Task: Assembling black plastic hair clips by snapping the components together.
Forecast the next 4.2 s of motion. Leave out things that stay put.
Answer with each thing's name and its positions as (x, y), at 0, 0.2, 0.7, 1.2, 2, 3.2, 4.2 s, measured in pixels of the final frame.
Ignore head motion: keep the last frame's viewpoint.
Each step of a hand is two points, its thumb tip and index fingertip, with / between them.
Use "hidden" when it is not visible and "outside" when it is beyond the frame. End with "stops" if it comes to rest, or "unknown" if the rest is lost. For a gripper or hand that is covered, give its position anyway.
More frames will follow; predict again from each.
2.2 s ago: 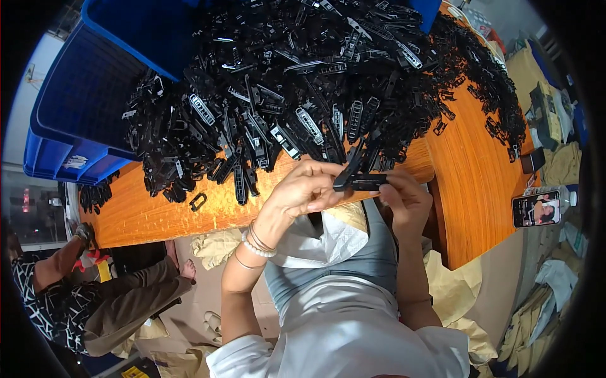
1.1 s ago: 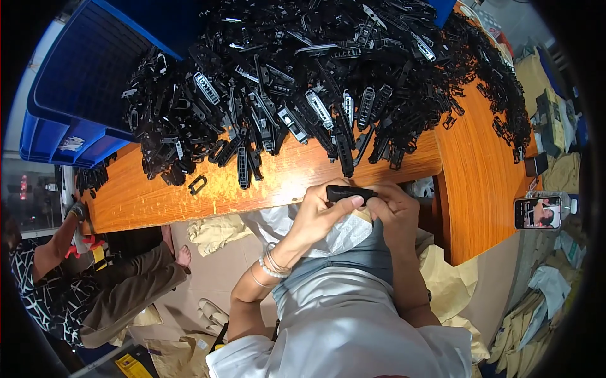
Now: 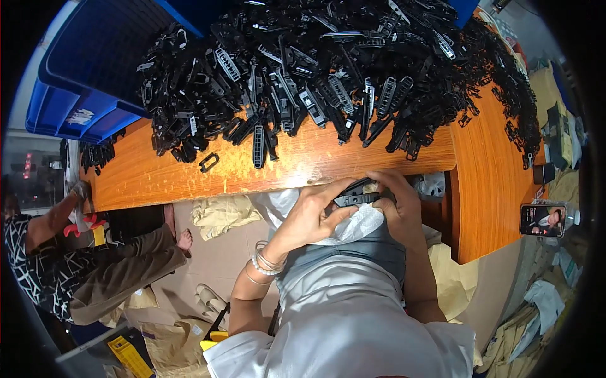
black plastic hair clip: (357, 197) (349, 198) (348, 201) (337, 201) hidden hidden hidden
black plastic hair clip frame: (208, 162) (208, 162) (208, 162) (208, 162) (329, 176) (390, 179) (411, 178)
left hand: (352, 212)/(350, 182) (348, 211)/(345, 181) (344, 213)/(341, 183) (303, 201)/(303, 181) (325, 188)/(325, 168) (390, 189)/(392, 167) (387, 55)/(389, 45)
right hand: (377, 206)/(369, 175) (373, 203)/(364, 175) (369, 204)/(357, 175) (355, 202)/(346, 188) (425, 139)/(432, 132) (403, 190)/(403, 184) (421, 185)/(418, 180)

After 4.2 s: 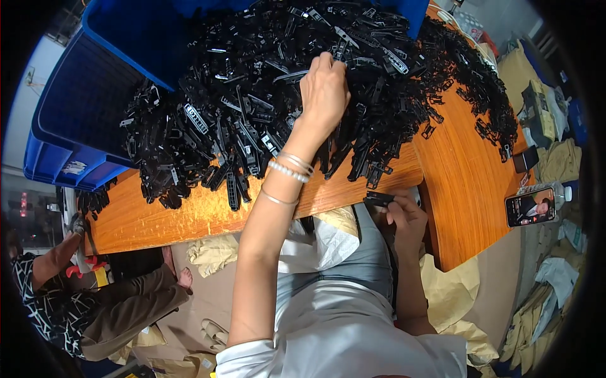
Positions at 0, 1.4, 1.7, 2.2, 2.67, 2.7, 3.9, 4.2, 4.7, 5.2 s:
black plastic hair clip frame: (379, 199) (365, 197) (364, 202) (344, 214) (337, 216) (336, 215) hidden hidden hidden hidden
black plastic hair clip frame: hidden hidden hidden hidden hidden hidden (201, 180) (196, 199) (354, 217) (376, 200)
long black clip arm: (337, 162) (337, 162) (342, 155) (330, 205) (337, 202) (336, 201) hidden hidden hidden hidden
left hand: (339, 84)/(339, 74) (367, 198)/(365, 205) (338, 161)/(333, 158) (334, 212)/(337, 194) (329, 228)/(335, 197) (330, 228)/(334, 196) (208, 185)/(201, 185) (207, 189)/(196, 187) (356, 227)/(350, 204) (377, 212)/(373, 192)
right hand: (391, 204)/(387, 200) (378, 200)/(376, 190) (380, 204)/(375, 198) (363, 212)/(357, 202) (358, 215)/(356, 202) (357, 217)/(356, 203) (349, 230)/(342, 224) (389, 192)/(389, 187) (395, 168)/(396, 163) (418, 187)/(418, 180)

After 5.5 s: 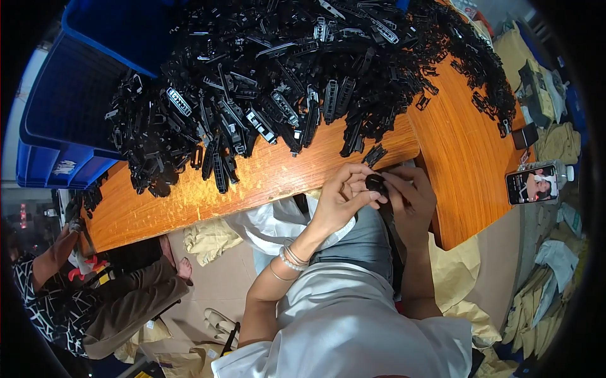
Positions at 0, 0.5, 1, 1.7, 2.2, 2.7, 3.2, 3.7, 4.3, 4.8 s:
black plastic hair clip frame: (376, 184) (408, 180) (403, 172) (360, 162) (344, 178) (381, 166) (356, 185) (342, 192) hidden hidden
long black clip arm: hidden hidden hidden (341, 141) (341, 141) (335, 136) (342, 173) (338, 181) hidden hidden
left hand: (374, 192)/(371, 169) (353, 122)/(351, 119) (354, 122)/(352, 116) (332, 153)/(339, 159) (355, 182)/(357, 186) (336, 154)/(335, 148) (347, 199)/(340, 170) (336, 204)/(335, 176) (215, 167)/(214, 164) (204, 169)/(199, 169)
right hand: (388, 185)/(388, 174) (416, 187)/(413, 183) (411, 181)/(406, 175) (377, 171)/(376, 165) (360, 185)/(364, 174) (394, 174)/(393, 165) (373, 190)/(373, 177) (358, 192)/(356, 173) (324, 211)/(316, 203) (362, 152)/(369, 144)

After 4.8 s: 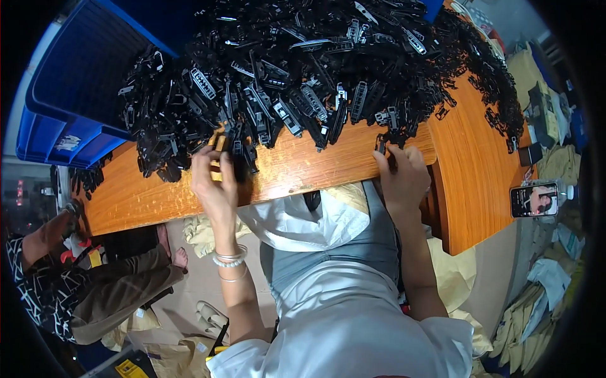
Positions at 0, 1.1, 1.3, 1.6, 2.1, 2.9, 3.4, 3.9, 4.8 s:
black plastic hair clip frame: (217, 151) (360, 177) (384, 170) (390, 173) (390, 171) (381, 156) (382, 165) (390, 162) (363, 178)
left hand: (223, 156)/(218, 155) (338, 164)/(346, 156) (352, 101)/(352, 98) (367, 47)/(370, 41) (365, 44)/(361, 35) (377, 161)/(378, 153) (387, 170)/(384, 175) (375, 51)/(376, 38) (359, 190)/(358, 164)
right hand: (382, 154)/(389, 147) (368, 191)/(366, 181) (393, 180)/(390, 173) (397, 185)/(398, 177) (398, 182)/(397, 175) (399, 162)/(398, 159) (396, 175)/(394, 161) (407, 171)/(398, 164) (381, 187)/(381, 162)

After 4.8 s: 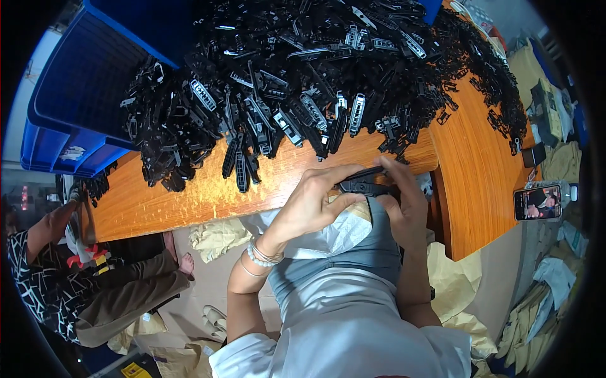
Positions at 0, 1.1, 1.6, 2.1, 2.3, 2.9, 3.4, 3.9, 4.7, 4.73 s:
black plastic hair clip frame: hidden (204, 162) (337, 186) (352, 177) (348, 177) (346, 201) (346, 190) (402, 179) (393, 167) (396, 166)
small black clip insert: hidden hidden (370, 161) (359, 163) (355, 161) stops
left hand: (360, 198)/(359, 172) (206, 164)/(202, 160) (337, 196)/(331, 193) (352, 189)/(347, 184) (346, 187)/(342, 178) (334, 186)/(353, 181) (337, 185)/(349, 169) (364, 88)/(365, 82) (346, 34)/(343, 28) (345, 32)/(340, 25)
right hand: (383, 195)/(383, 170) (376, 193)/(372, 186) (386, 169)/(385, 165) (370, 157)/(373, 153) (379, 155)/(381, 153) (367, 184)/(362, 183) (357, 200)/(356, 192) (406, 189)/(411, 184) (400, 180)/(402, 174) (402, 179)/(404, 172)

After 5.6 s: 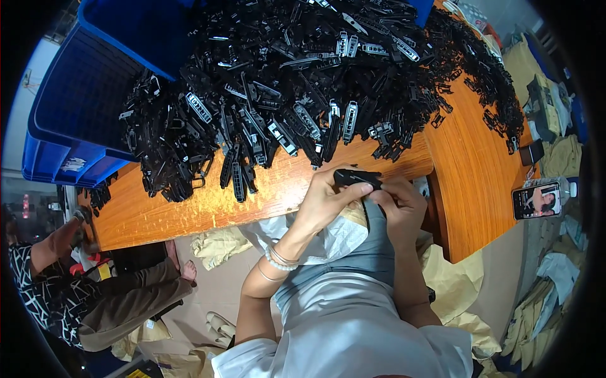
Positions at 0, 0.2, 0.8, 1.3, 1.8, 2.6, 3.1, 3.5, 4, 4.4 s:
black plastic hair clip frame: (357, 180) (361, 187) (386, 172) (378, 169) (369, 189) (334, 209) hidden hidden hidden hidden
black plastic hair clip frame: hidden hidden hidden hidden hidden hidden (207, 178) (318, 207) (336, 207) (394, 185)
small black clip insert: (347, 170) (347, 170) (347, 170) (347, 170) (347, 170) (347, 170) (350, 170) (340, 211) (337, 208) hidden
long black clip arm: hidden hidden hidden (359, 111) (364, 177) hidden hidden hidden hidden hidden
left hand: (367, 188)/(368, 189) (372, 192)/(371, 193) (382, 110)/(381, 105) (347, 125)/(347, 123) (356, 189)/(363, 175) (281, 185)/(282, 179) (219, 183)/(214, 181) (315, 214)/(327, 192) (330, 199)/(348, 189) (386, 109)/(385, 105)
right hand: (376, 191)/(380, 184) (375, 195)/(379, 183) (398, 182)/(395, 174) (393, 178)/(394, 168) (378, 198)/(383, 180) (351, 209)/(344, 197) (362, 176)/(358, 171) (354, 207)/(347, 209) (351, 214)/(346, 208) (400, 196)/(403, 188)

